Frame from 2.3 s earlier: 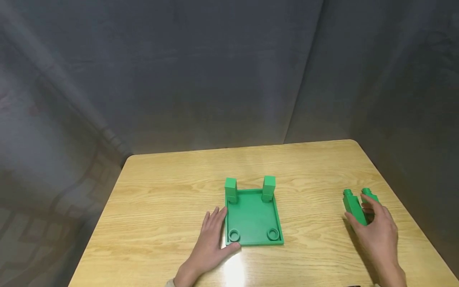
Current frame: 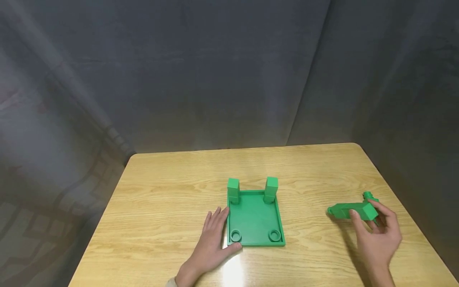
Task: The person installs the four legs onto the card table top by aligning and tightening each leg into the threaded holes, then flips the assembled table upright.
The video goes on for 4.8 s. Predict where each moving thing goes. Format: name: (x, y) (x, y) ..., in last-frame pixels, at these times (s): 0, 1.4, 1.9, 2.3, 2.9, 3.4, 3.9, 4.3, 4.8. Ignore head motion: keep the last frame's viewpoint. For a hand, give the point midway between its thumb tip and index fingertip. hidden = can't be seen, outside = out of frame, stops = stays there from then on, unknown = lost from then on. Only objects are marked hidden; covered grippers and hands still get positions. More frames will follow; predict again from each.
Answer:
green table leg: (353, 210) (242, 221) (236, 228) stops
right hand: (368, 208) (242, 218) (231, 228) (233, 228) stops

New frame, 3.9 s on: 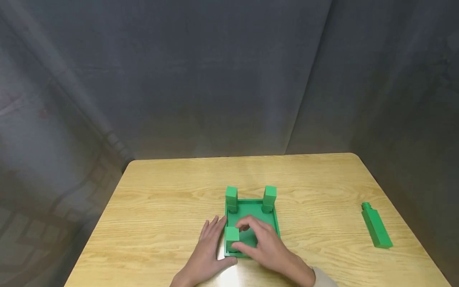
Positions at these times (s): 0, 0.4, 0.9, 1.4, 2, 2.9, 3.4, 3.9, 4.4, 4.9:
right hand: (235, 239) (231, 237) (234, 239) (234, 237) (234, 237) (233, 235) (233, 235) (267, 229) (328, 213) (354, 211)

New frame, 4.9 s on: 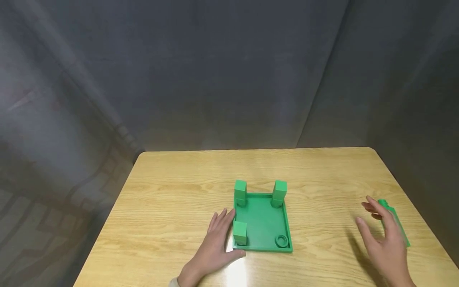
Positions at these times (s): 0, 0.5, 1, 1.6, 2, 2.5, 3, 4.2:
green table leg: (392, 217) (392, 217) (392, 217) (394, 224) (393, 224) (397, 220) (393, 220) (327, 225)
right hand: (369, 209) (384, 214) (396, 221) (405, 231) (411, 230) (424, 222) (417, 220) (344, 212)

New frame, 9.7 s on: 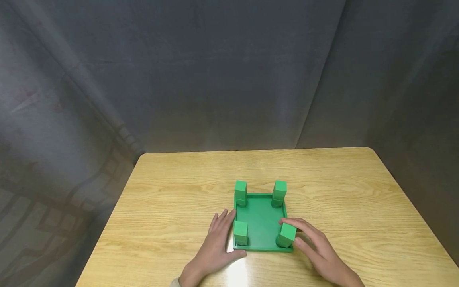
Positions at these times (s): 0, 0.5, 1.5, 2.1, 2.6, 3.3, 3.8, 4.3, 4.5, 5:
right hand: (294, 230) (294, 236) (296, 235) (293, 228) (291, 237) (291, 236) (297, 233) (298, 235) (294, 238) (288, 241)

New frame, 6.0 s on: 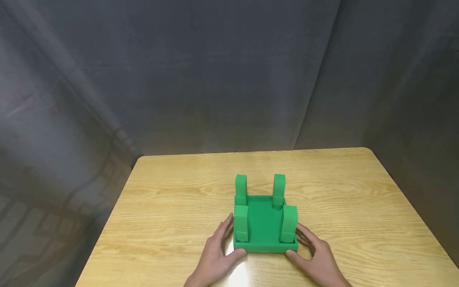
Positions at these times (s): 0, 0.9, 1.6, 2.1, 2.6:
green square table top: (264, 224) (274, 235) (280, 233) (276, 229) (274, 224)
green table leg: (241, 223) (245, 227) (246, 200) (247, 183) hidden
green table leg: (288, 223) (303, 222) (302, 199) (296, 184) hidden
left hand: (241, 233) (241, 238) (241, 231) (243, 223) (236, 213)
right hand: (290, 237) (310, 238) (315, 235) (327, 225) (317, 215)

